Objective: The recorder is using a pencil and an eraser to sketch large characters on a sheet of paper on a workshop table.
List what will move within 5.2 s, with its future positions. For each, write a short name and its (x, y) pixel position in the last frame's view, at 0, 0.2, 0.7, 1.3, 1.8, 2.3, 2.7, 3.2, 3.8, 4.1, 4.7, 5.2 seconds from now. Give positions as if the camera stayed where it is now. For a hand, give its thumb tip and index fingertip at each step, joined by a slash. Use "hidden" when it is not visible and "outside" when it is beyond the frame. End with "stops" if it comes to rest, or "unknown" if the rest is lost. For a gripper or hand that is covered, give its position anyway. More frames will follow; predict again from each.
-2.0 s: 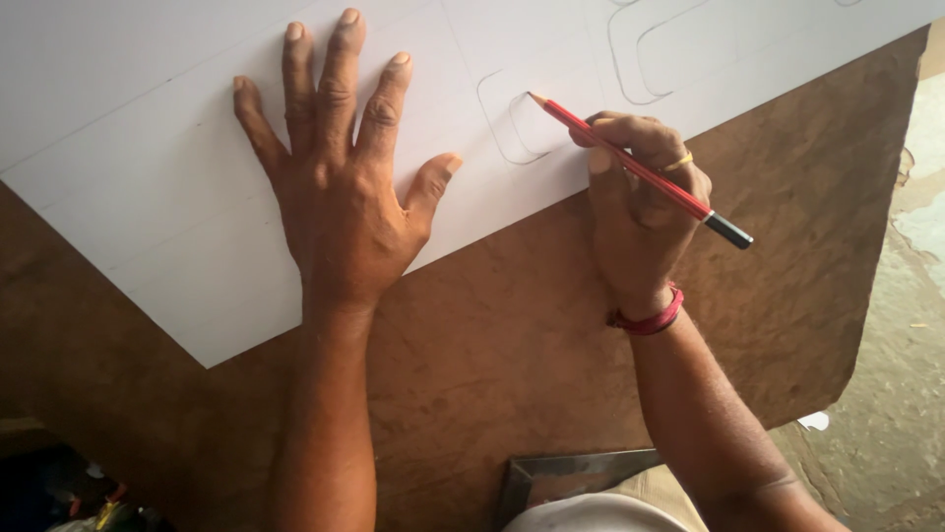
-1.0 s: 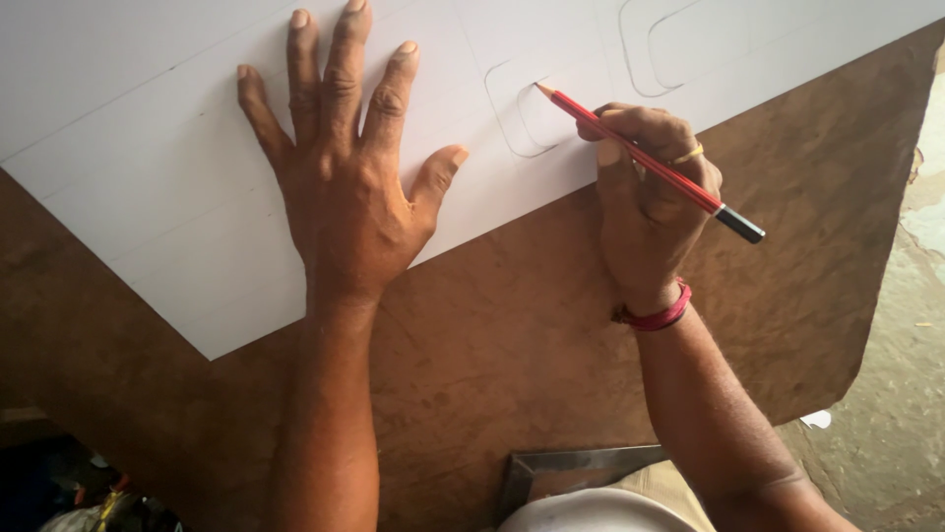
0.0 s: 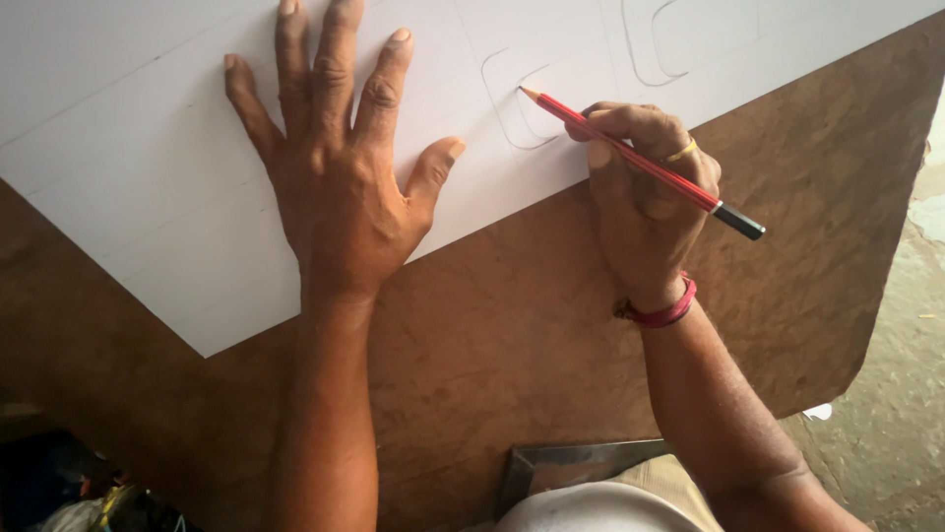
red pencil with black end: (642, 161) (644, 161) (643, 160) (640, 169) (645, 185) (644, 197) (670, 206) (663, 200) (693, 162) (680, 161) (693, 154) (702, 146)
left hand: (466, 141)/(402, 45) (463, 141)/(401, 45) (464, 143)/(401, 47) (465, 139)/(400, 50) (462, 142)/(401, 48) (461, 141)/(393, 46) (459, 141)/(393, 45) (458, 122)/(384, 27) (491, 154)/(430, 65) (492, 152)/(429, 66) (487, 151)/(428, 66) (485, 146)/(428, 61)
right hand: (596, 134)/(597, 128) (593, 137)/(598, 129) (598, 137)/(598, 126) (596, 145)/(594, 139) (601, 161)/(601, 155) (605, 177)/(604, 169) (624, 190)/(629, 182) (628, 185)/(634, 152) (645, 135)/(648, 118) (633, 135)/(639, 114) (649, 125)/(652, 105) (659, 120)/(660, 99)

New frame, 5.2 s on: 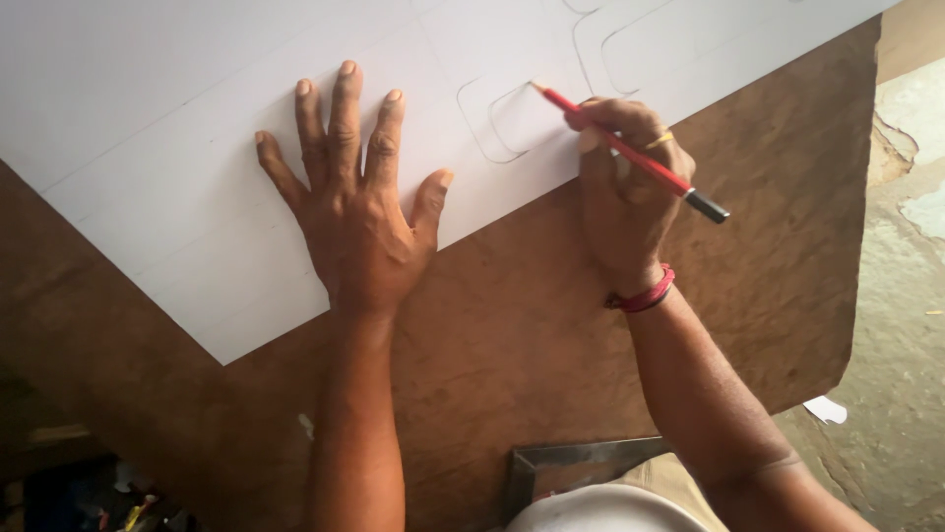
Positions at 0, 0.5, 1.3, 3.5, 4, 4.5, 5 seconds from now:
red pencil with black end: (629, 151) (649, 142) (604, 160) hidden hidden hidden (593, 205)
long white paper sheet with sketched characters: (434, 84) (434, 84) (434, 84) hidden outside (490, 187) (492, 204)
left hand: (449, 165)/(395, 100) (449, 165)/(393, 99) (449, 166)/(389, 102) (452, 262)/(387, 195) (403, 177)/(391, 89) (318, 175)/(292, 144) (325, 199)/(307, 173)
right hand: (593, 133)/(588, 115) (615, 124)/(610, 103) (564, 140)/(563, 122) unknown

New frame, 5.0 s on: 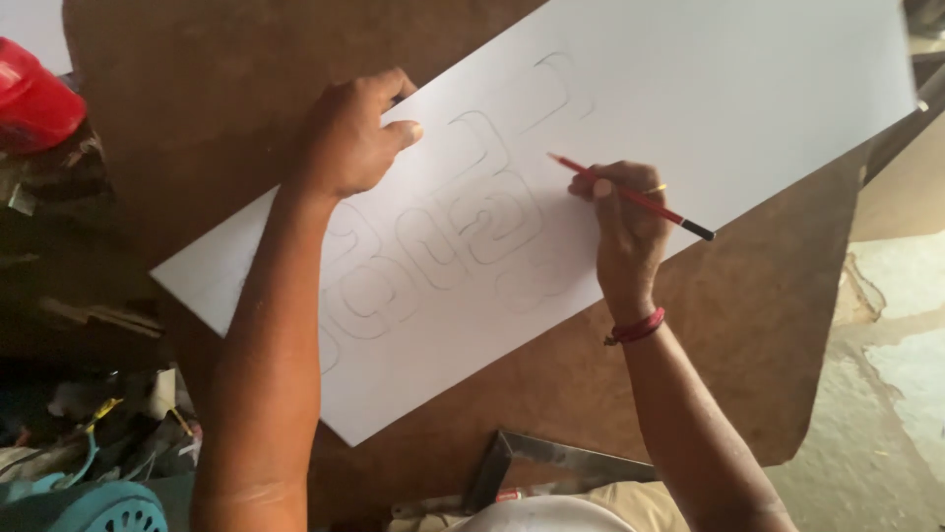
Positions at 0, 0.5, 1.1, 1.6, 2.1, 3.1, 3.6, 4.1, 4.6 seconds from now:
red pencil with black end: (631, 195) (604, 201) (608, 192) (611, 184) (612, 184) (612, 183) (632, 176) (634, 179) (647, 175)
long white paper sheet with sketched characters: (546, 177) (557, 153) (556, 143) stops
left hand: (419, 128)/(411, 104) (446, 96)/(426, 66) (450, 88)/(428, 56) (455, 88)/(434, 38) (455, 88)/(434, 35) (456, 87)/(427, 64) stops
right hand: (599, 182)/(601, 174) (588, 193)/(585, 180) (594, 186)/(595, 174) (593, 176)/(597, 167) (594, 174)/(596, 167) (597, 174)/(600, 164) (615, 169)/(617, 157) (619, 170)/(623, 161) (631, 169)/(635, 157)

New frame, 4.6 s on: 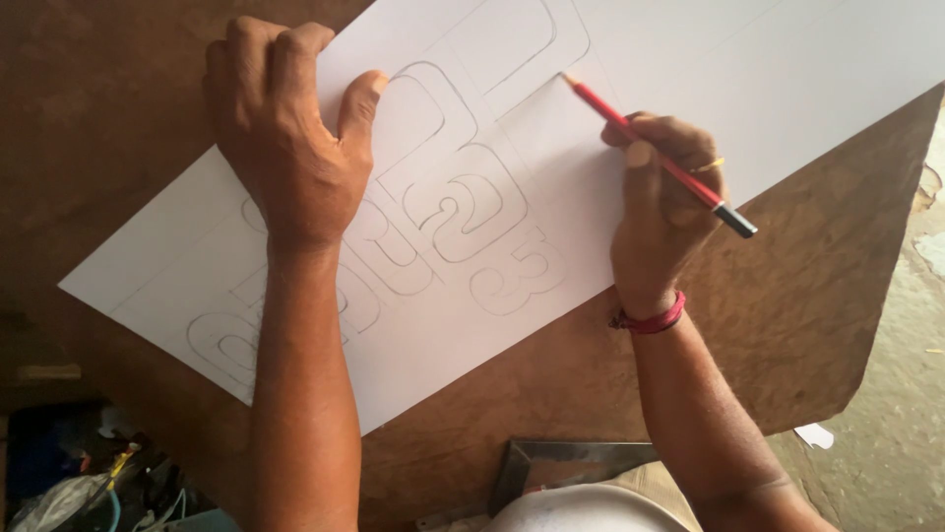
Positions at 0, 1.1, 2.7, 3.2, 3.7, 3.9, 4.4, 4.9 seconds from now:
red pencil with black end: (659, 154) (614, 179) (563, 262) (619, 272) (571, 275) (547, 277) (549, 277) (594, 181)
small white eraser with red sleeve: hidden hidden (515, 530) (515, 530) (515, 530) (514, 496) (511, 378) (506, 165)
right hand: (636, 146)/(641, 131) (588, 167)/(590, 155) (525, 283)/(533, 230) (600, 270)/(613, 252) unknown

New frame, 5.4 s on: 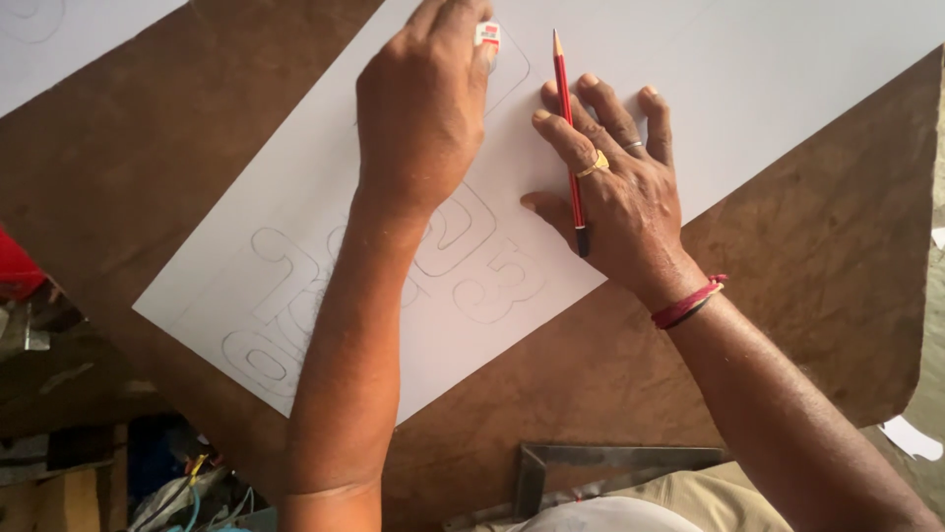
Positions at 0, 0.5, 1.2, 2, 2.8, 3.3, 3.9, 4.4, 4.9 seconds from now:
red pencil with black end: (570, 143) (569, 142) (574, 150) (573, 152) (573, 157) (575, 159) (569, 166) hidden hidden
small white eraser with red sleeve: (487, 38) (495, 57) (503, 61) (452, 18) (456, 28) (495, 54) (566, 483) hidden hidden
left hand: (490, 43)/(482, 15) (492, 69)/(488, 47) (500, 67)/(496, 39) (455, 5)/(448, 17) (461, 17)/(454, 26) (496, 44)/(487, 53) (558, 483)/(565, 478) (546, 479)/(549, 479) (543, 472)/(545, 477)

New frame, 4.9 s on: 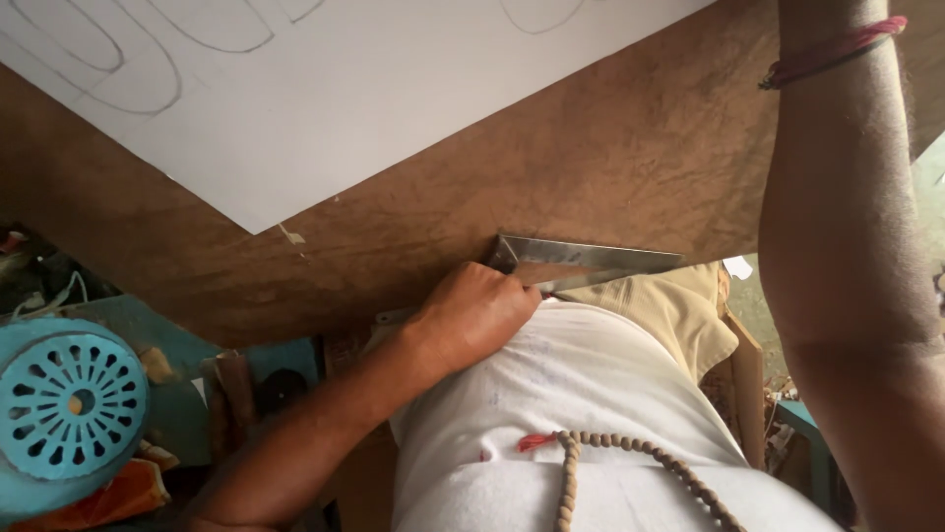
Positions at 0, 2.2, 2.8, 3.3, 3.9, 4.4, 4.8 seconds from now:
long white paper sheet with sketched characters: (325, 59) (325, 59) (325, 59) outside outside outside outside
left hand: (512, 303)/(512, 308) outside outside outside outside outside outside
right hand: (681, 1)/outside outside outside outside outside outside outside

